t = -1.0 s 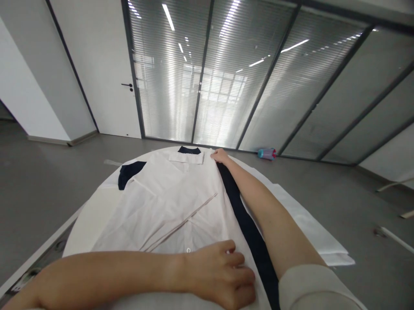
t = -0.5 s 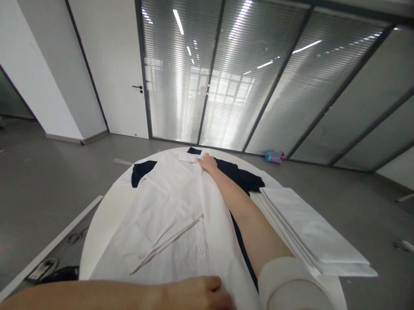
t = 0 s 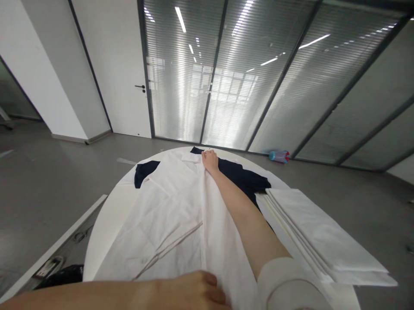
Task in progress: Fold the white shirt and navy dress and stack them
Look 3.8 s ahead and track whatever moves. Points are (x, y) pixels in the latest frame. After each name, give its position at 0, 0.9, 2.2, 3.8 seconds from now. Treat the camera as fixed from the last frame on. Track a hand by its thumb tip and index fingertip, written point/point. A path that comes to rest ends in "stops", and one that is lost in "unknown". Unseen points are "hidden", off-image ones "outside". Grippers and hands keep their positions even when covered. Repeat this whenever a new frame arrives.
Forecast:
white shirt: (186, 220) (185, 216) (181, 233) (195, 226)
left hand: outside outside/(264, 297) outside unknown
right hand: (202, 154)/(203, 155) (200, 162)/(204, 156) (162, 159)/(164, 159) (194, 160)/(196, 160)

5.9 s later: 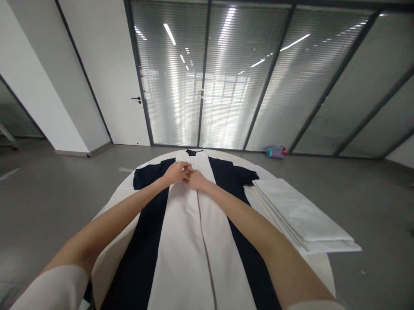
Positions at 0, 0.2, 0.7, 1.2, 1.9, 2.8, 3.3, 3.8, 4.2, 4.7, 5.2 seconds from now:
white shirt: (194, 222) (196, 222) (198, 215) (193, 222) (196, 226) (194, 219) (193, 220) (195, 222) (199, 230) (198, 227) (199, 224)
left hand: (187, 169)/(191, 168) (192, 163)/(192, 157) unknown
right hand: (180, 179)/(181, 175) (178, 208)/(183, 192) (195, 288)/(192, 248) unknown

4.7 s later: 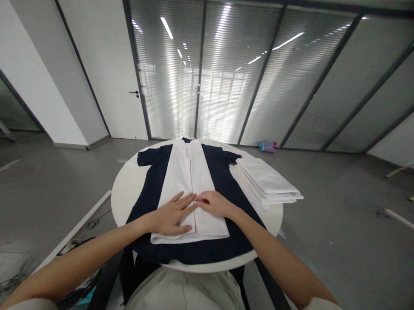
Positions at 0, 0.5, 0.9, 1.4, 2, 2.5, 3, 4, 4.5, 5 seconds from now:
left hand: (190, 230)/(202, 203) (189, 242)/(202, 202) (190, 238)/(201, 200) (189, 237)/(201, 200) (189, 237)/(201, 200) (179, 219)/(192, 207) (150, 227)/(173, 226) (158, 223)/(178, 215) (163, 217)/(179, 203) (162, 218)/(180, 199)
right hand: (197, 203)/(194, 201) (198, 204)/(194, 202) (200, 208)/(196, 205) (198, 210)/(195, 204) (200, 211)/(194, 203) (211, 211)/(204, 209) (231, 228)/(214, 224) (228, 216)/(217, 215) (216, 202)/(210, 203) (220, 211)/(208, 200)

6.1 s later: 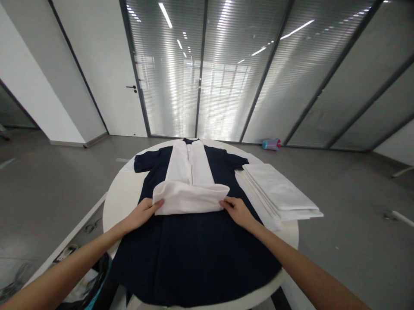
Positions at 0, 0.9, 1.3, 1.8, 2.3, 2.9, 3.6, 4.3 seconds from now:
left hand: (164, 201)/(160, 214) (169, 193)/(161, 203) (167, 186)/(163, 170) (169, 187)/(170, 185) (172, 195)/(175, 188) (172, 194)/(175, 192) (170, 182)/(170, 177) (186, 196)/(184, 182)
right hand: (219, 201)/(222, 210) (218, 194)/(216, 195) (218, 189)/(217, 191) (218, 186)/(216, 188) (216, 188)/(215, 185) (217, 190)/(219, 179) (209, 183)/(214, 173) (195, 195)/(202, 182)

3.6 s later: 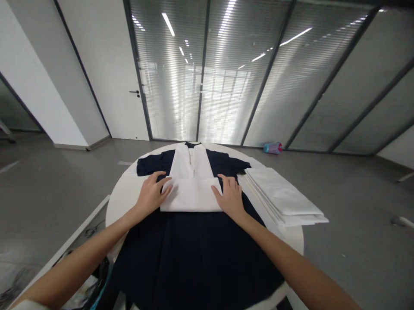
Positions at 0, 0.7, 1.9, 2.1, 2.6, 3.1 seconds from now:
left hand: (174, 185)/(173, 179) (188, 199)/(187, 184) (167, 183)/(169, 177) (168, 183)/(168, 178) (188, 195)/(188, 184) (188, 198)/(184, 183)
right hand: (212, 185)/(217, 176) (198, 198)/(205, 184) (218, 183)/(219, 187) (219, 184)/(218, 186) (187, 198)/(190, 185) (198, 201)/(208, 186)

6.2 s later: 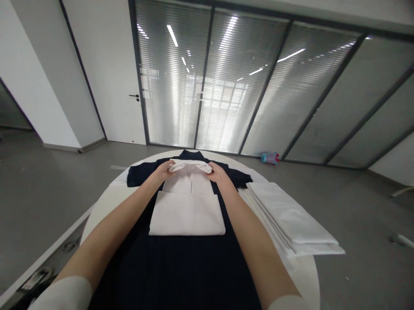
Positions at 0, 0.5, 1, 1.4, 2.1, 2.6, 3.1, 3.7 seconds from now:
right hand: (206, 164)/(206, 162) (203, 170)/(199, 170) (200, 174)/(198, 175) (200, 178)/(198, 174) (198, 182)/(198, 175) (198, 183)/(199, 176) (204, 166)/(206, 167) (189, 176)/(192, 170)

